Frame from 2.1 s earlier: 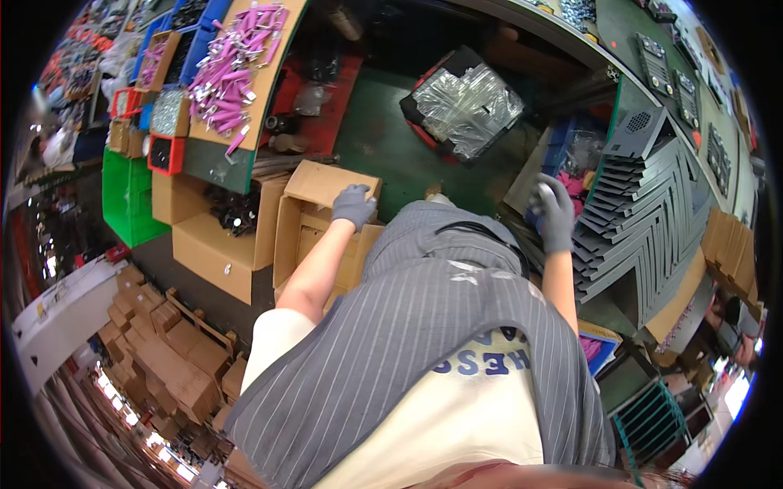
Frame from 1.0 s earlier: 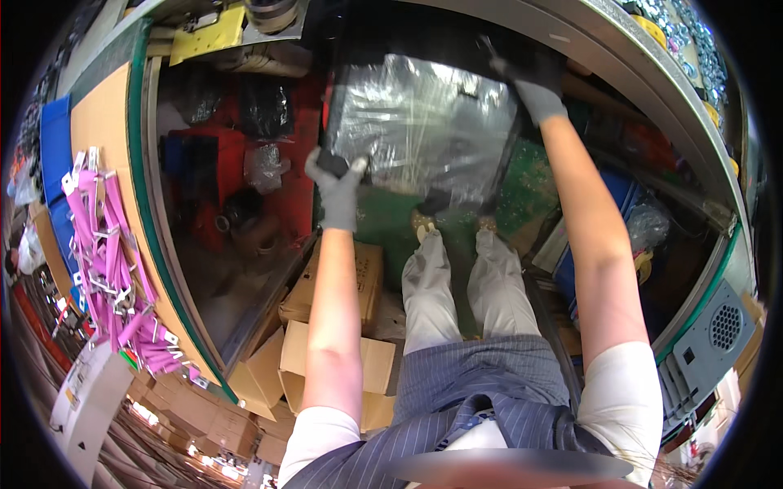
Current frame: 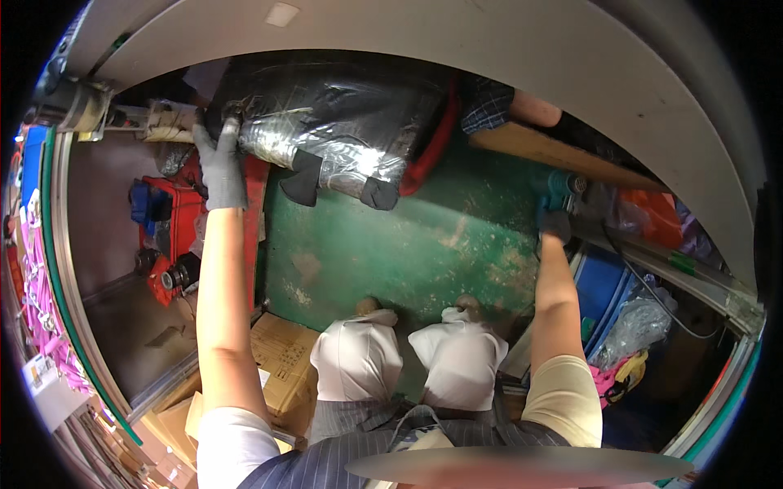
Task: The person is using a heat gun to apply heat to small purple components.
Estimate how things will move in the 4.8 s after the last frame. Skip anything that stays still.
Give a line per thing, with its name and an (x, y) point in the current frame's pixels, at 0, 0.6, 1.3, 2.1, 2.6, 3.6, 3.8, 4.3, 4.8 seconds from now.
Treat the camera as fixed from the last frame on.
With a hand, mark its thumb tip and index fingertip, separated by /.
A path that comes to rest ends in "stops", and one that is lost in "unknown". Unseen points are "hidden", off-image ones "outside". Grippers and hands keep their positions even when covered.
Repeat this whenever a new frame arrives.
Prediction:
teal heat gun: (558, 191) (449, 264) hidden hidden hidden hidden hidden hidden hidden
left hand: (231, 118)/(206, 117) (308, 224)/(281, 209) unknown
right hand: (543, 207)/(557, 218) (449, 316)/(457, 299) unknown

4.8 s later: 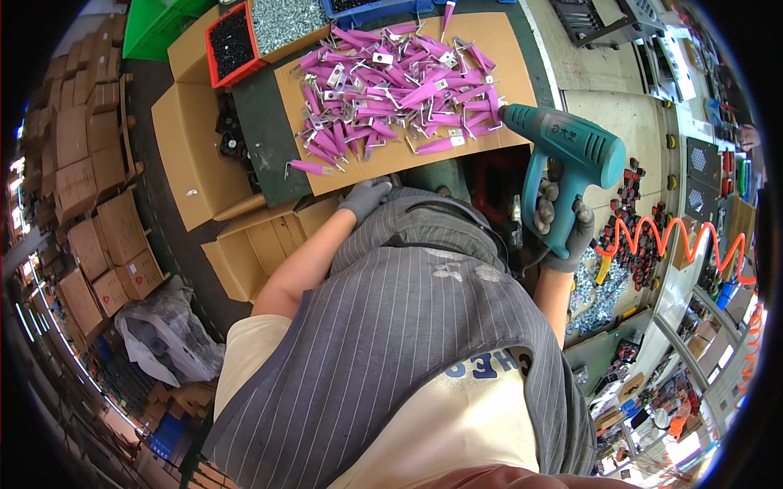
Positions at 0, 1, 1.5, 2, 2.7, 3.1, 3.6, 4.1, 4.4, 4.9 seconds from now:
teal heat gun: (564, 158) (559, 142) (559, 149) (561, 160) (552, 154) (544, 154) (543, 149) (537, 159) (538, 151) (518, 151)
right hand: (585, 208)/(563, 168) (575, 190)/(553, 150) (574, 194)/(554, 157) (573, 208)/(554, 171) (569, 201)/(548, 164) (560, 202)/(539, 168) (558, 199)/(536, 164) (553, 208)/(532, 175) (553, 202)/(532, 167) (541, 205)/(516, 171)

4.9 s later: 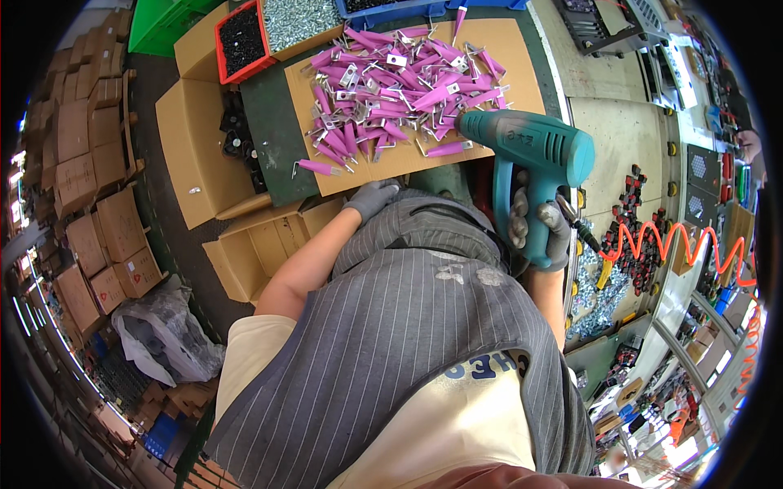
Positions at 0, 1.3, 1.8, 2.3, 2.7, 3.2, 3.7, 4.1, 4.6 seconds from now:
teal heat gun: (527, 155) (513, 158) (535, 161) (528, 165) (519, 177) (500, 176) (515, 175) (533, 175) (558, 172)
right hand: (549, 209)/(525, 175) (534, 216)/(507, 182) (548, 214)/(527, 182) (543, 219)/(521, 187) (531, 229)/(510, 202) (518, 229)/(495, 201) (529, 227)/(508, 198) (546, 227)/(526, 194) (569, 226)/(550, 189)

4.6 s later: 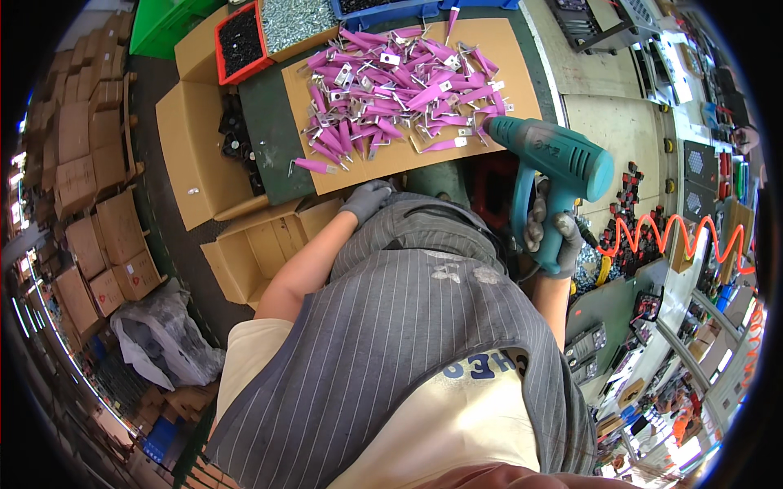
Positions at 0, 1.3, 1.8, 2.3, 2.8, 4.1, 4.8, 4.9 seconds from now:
teal heat gun: (552, 166) (552, 135) (535, 136) (537, 129) (512, 128) (512, 134) (519, 136) (520, 136)
left hand: (391, 190)/(392, 186) (390, 191)/(389, 187) (391, 191)/(392, 187) (391, 192)/(392, 189) (392, 193)/(394, 190) (405, 136)/(415, 99) (384, 125)/(383, 86) (385, 124)/(383, 85)
right hand: (565, 219)/(545, 184) (565, 182)/(544, 154) (548, 186)/(530, 163) (555, 179)/(532, 145) (548, 187)/(515, 151) (534, 189)/(507, 154) (537, 193)/(512, 159) (539, 193)/(512, 159)

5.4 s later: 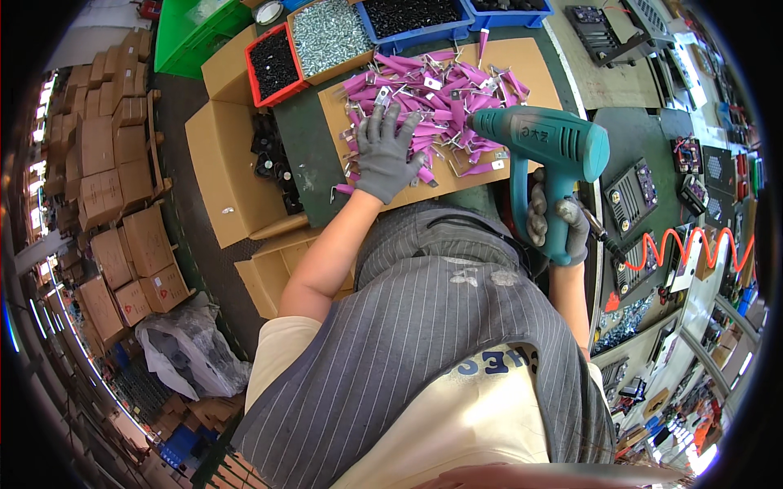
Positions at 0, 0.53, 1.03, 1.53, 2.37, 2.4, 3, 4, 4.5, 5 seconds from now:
teal heat gun: (543, 153) (530, 143) (531, 143) (535, 147) (552, 181) (552, 182) (553, 181) (572, 165) (594, 173) (594, 189)
left hand: (424, 154)/(420, 115) (421, 185)/(421, 157) (432, 200)/(439, 186) (435, 199)/(441, 187) (437, 200)/(443, 187) (438, 201)/(443, 187) (440, 201)/(445, 188) (439, 198)/(446, 183) (483, 166)/(495, 146) (485, 151)/(489, 117)
right hand: (567, 205)/(539, 173) (557, 198)/(525, 162) (558, 199)/(527, 164) (563, 205)/(531, 170) (572, 235)/(547, 204) (572, 236)/(547, 205) (569, 232)/(547, 202) (584, 213)/(566, 181) (606, 222)/(586, 189) (611, 236)/(586, 209)

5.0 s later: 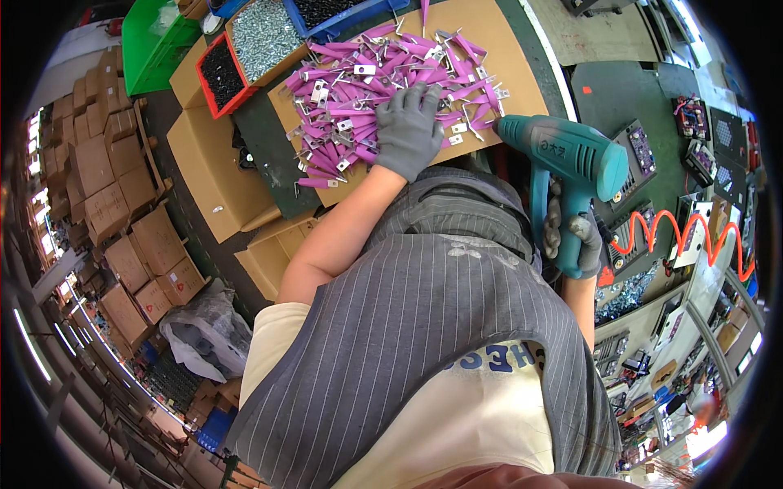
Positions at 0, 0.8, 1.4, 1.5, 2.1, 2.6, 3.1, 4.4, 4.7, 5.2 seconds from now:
teal heat gun: (564, 165) (564, 152) (545, 103) (543, 105) (533, 103) (534, 100) (506, 97) (489, 108) (510, 117) (469, 115)
left hand: (442, 126)/(441, 89) (439, 142)/(446, 119) (450, 143)/(459, 120) (447, 131)/(452, 103) (401, 125)/(397, 94) (403, 140)/(404, 108) (410, 161)/(413, 138) (407, 170)/(409, 149) stops
right hand: (581, 223)/(558, 186) (575, 214)/(554, 174) (575, 165)/(542, 129) (574, 165)/(541, 131) (565, 164)/(534, 129) (564, 161)/(533, 124) (538, 159)/(510, 123) (524, 172)/(493, 137) (540, 178)/(515, 143) (511, 179)/(479, 145)

